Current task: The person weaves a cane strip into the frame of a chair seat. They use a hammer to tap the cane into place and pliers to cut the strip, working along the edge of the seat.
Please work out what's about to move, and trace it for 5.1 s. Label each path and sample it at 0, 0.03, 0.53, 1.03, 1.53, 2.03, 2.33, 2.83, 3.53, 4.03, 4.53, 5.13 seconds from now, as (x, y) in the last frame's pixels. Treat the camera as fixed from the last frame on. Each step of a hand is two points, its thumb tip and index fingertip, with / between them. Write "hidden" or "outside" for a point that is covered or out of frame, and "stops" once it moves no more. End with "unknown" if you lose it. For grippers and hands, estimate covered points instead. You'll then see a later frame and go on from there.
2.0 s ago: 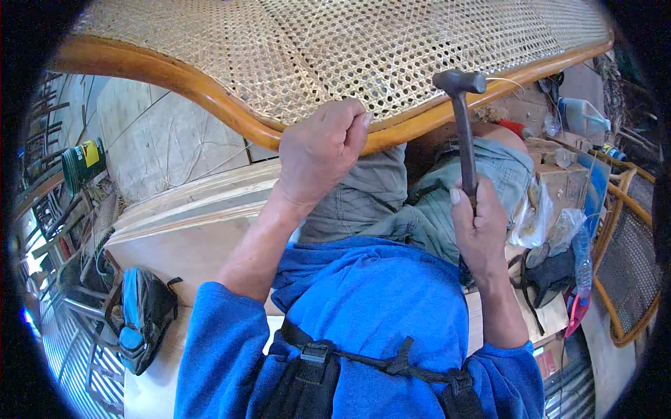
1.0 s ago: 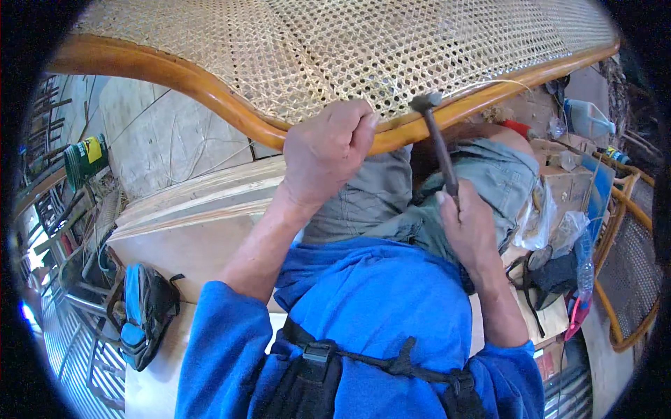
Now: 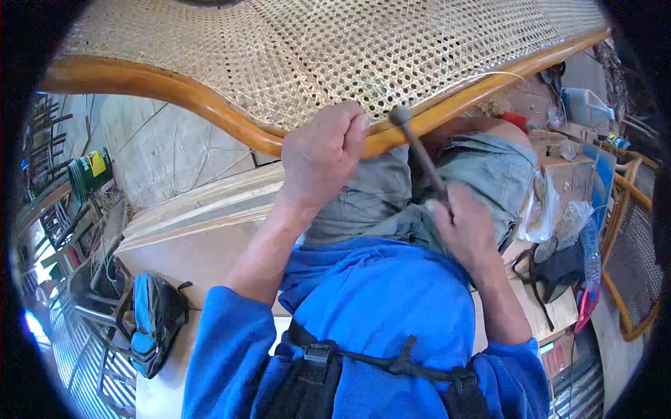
hammer with wrapped handle: (430, 172) (422, 179) (398, 237) (398, 237) (387, 234) (439, 225) (448, 176) (455, 172) (452, 176) (446, 177) (455, 173) (452, 175)
thin cane strip: (369, 120) (367, 122) (361, 128) (375, 130) (229, 160) hidden hidden hidden hidden hidden hidden hidden
left hand: (359, 121)/(357, 117) (358, 119)/(356, 115) (349, 118)/(351, 115) (365, 123)/(362, 120) (246, 161)/(266, 162) (303, 136)/(303, 142) (312, 134)/(309, 141) (312, 139)/(310, 141) stops
right hand: (427, 212)/(438, 198) (424, 217)/(434, 200) (501, 120)/(451, 102) (483, 103)/(441, 89) (403, 238)/(412, 221) (459, 255)/(459, 234) (452, 207)/(462, 189) (456, 207)/(465, 187) (450, 203)/(462, 192) stops

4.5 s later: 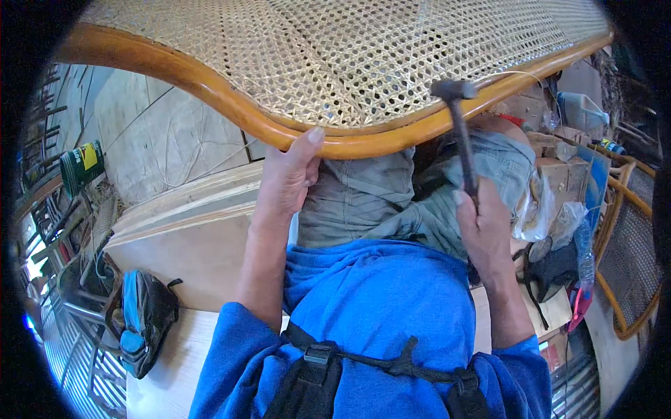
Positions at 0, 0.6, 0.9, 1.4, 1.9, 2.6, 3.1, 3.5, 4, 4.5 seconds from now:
hammer with wrapped handle: (467, 166) (461, 168) (458, 171) (430, 176) (427, 169) (409, 152) (410, 155) (415, 162) (402, 172) (412, 159)
right hand: (458, 194)/(469, 187) (456, 196)/(467, 192) (451, 208)/(459, 198) (431, 208)/(443, 197) (431, 210)/(443, 201) (417, 190)/(430, 185) (418, 197)/(433, 191) (420, 207)/(436, 203) (415, 211)/(426, 201) (416, 206)/(431, 197)

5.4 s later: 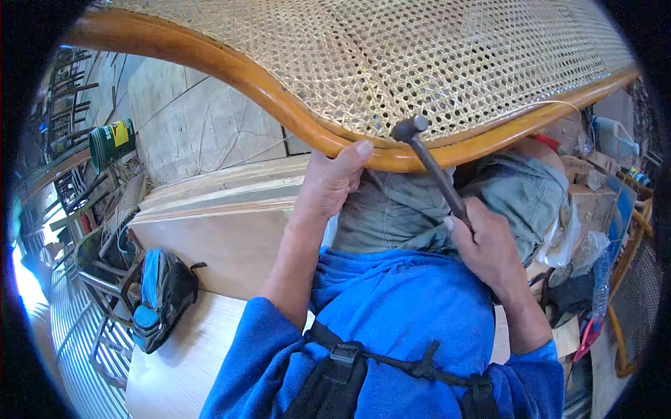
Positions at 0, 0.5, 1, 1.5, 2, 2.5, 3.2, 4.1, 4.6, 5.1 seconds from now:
hammer with wrapped handle: (442, 185) (444, 185) (430, 182) (442, 175) (363, 145) (340, 158) (463, 155) (468, 168) (458, 170) (307, 104)
left hand: (366, 143)/(360, 148) (364, 142)/(358, 148) (362, 147)/(357, 147) (302, 126)/(299, 136) (218, 68)/(237, 91) (235, 57)/(247, 106) (234, 96)/(291, 78) (307, 80)/(323, 87) (208, 5)/(159, 20) (187, 41)/(165, 32)
right hand: (448, 223)/(462, 218) (445, 225)/(459, 217) (436, 216)/(449, 207) (451, 226)/(452, 195) (362, 159)/(368, 175) (337, 172)/(340, 185) (455, 147)/(448, 147) (468, 144)/(456, 150) (454, 149)/(448, 152) (301, 132)/(312, 142)

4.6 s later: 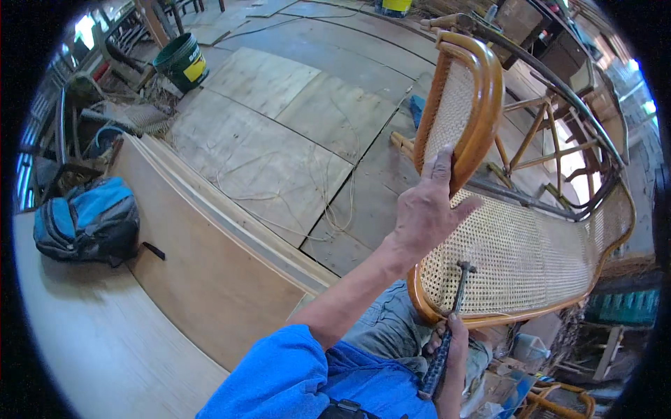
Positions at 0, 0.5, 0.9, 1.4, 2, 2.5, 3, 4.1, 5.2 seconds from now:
hammer with wrapped handle: (449, 327) (440, 262) (433, 254) (436, 256) (432, 255) (422, 250) (438, 248) (425, 242) (450, 232)
left hand: (468, 192)/(444, 151) (443, 186)/(434, 156) (429, 176)/(413, 164) (431, 174)/(415, 162) (433, 175)/(416, 164) (426, 173)/(410, 163) (435, 179)/(418, 171) (428, 178)/(410, 168) (429, 181)/(412, 172)
right hand: (454, 316)/(447, 316) (435, 273)/(428, 279) (429, 265)/(418, 272) (435, 264)/(418, 274) (430, 262)/(415, 273) (420, 260)/(410, 273) (435, 258)/(419, 269) (427, 259)/(413, 267) (447, 251)/(430, 264)

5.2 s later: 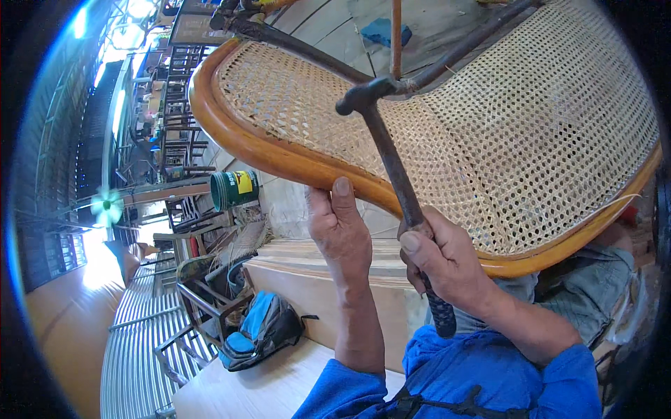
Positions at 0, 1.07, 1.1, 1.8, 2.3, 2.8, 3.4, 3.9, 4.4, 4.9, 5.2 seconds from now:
hammer with wrapped handle: (406, 201) (378, 217) (381, 213) (387, 197) (371, 210) (398, 196) (402, 192) (379, 179) (353, 202) (371, 173) (373, 167)
left hand: (337, 181)/(337, 175) (299, 165)/(296, 158) (299, 165)/(296, 158) (298, 166)/(292, 158) (299, 171)/(298, 161) (297, 173)/(293, 164) (243, 143)/(252, 138) (238, 148)/(261, 150) (237, 152)/(262, 155) (238, 147)/(258, 141) (237, 148)/(262, 154)
right hand: (400, 239)/(407, 253) (378, 235)/(389, 249) (378, 237)/(389, 251) (383, 228)/(389, 242) (373, 230)/(388, 239) (395, 219)/(410, 234) (404, 207)/(409, 221) (372, 187)/(378, 216) (357, 213)/(369, 232) (355, 199)/(364, 221) (357, 191)/(365, 214)

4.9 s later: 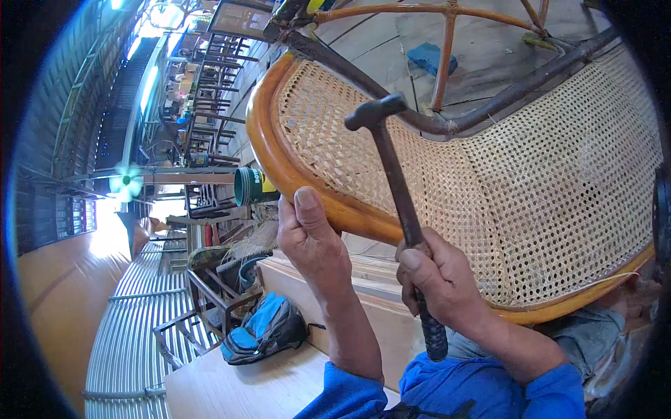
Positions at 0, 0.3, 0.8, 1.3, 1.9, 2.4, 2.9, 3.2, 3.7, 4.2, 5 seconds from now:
hammer with wrapped handle: (409, 222) (411, 217) (387, 224) (444, 264) (485, 344) (486, 326) stops
thin cane strip: hidden hidden hidden hidden (415, 295) (493, 330) (527, 345) (541, 346) (549, 341) (592, 284) (588, 273)
left hand: (298, 192)/(312, 180) (297, 192)/(316, 195) (300, 191)/(318, 192) (309, 188)/(324, 182) (367, 275)/(416, 262) (447, 305)/(514, 297) (517, 338)/(533, 327) (533, 350)/(534, 349) (543, 345)/(542, 346) (587, 280)/(586, 269) (586, 271)/(588, 264)
right hand: (397, 256)/(398, 270) (400, 250)/(401, 265) (384, 249)/(389, 258) (442, 305)/(456, 300) (504, 353)/(511, 342) (491, 341)/(493, 333) (528, 347)/(531, 342) (547, 346)/(548, 342) (557, 341)/(557, 336) (581, 308)/(586, 299) (580, 293)/(580, 285)

